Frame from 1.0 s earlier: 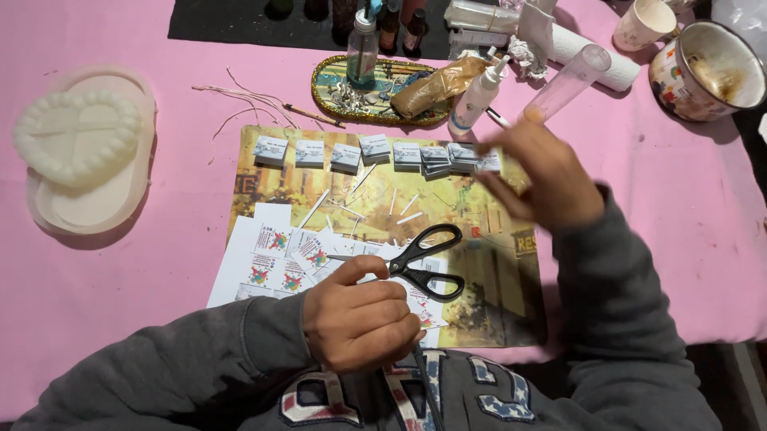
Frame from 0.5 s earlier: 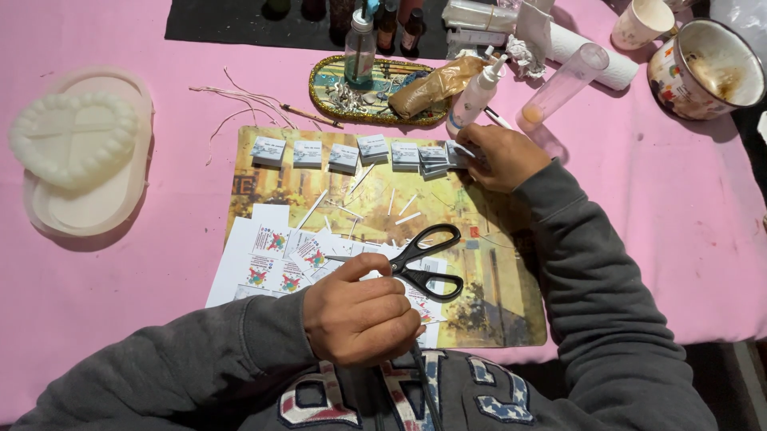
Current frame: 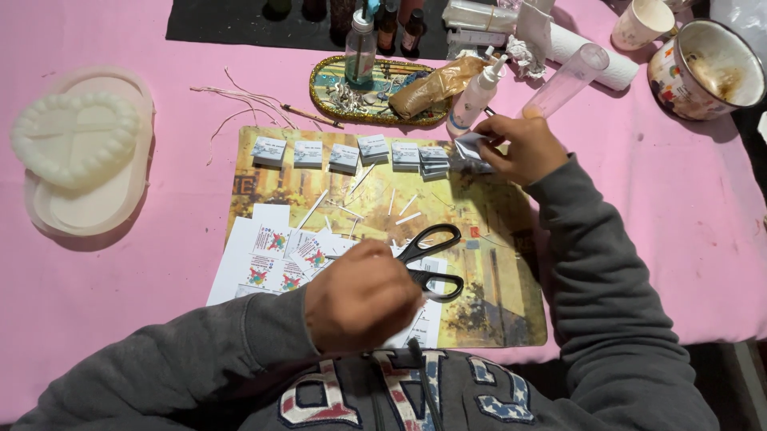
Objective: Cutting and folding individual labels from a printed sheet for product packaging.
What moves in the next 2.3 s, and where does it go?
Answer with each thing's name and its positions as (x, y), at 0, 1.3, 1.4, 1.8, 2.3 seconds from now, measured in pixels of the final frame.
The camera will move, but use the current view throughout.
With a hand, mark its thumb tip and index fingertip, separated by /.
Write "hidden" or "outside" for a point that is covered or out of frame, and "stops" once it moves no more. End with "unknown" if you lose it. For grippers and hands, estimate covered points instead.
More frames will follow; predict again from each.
small stack of folded paper labels: (471, 148) (402, 240) (402, 239) (414, 231) (405, 241)
left hand: (418, 298)/(411, 293) (382, 218)/(387, 224) (381, 216)/(388, 224) (385, 222)/(377, 231) (384, 212)/(395, 224)
right hand: (480, 147)/(477, 134) (436, 229)/(435, 209) (437, 227)/(437, 210) (448, 226)/(461, 210) (432, 258)/(423, 250)

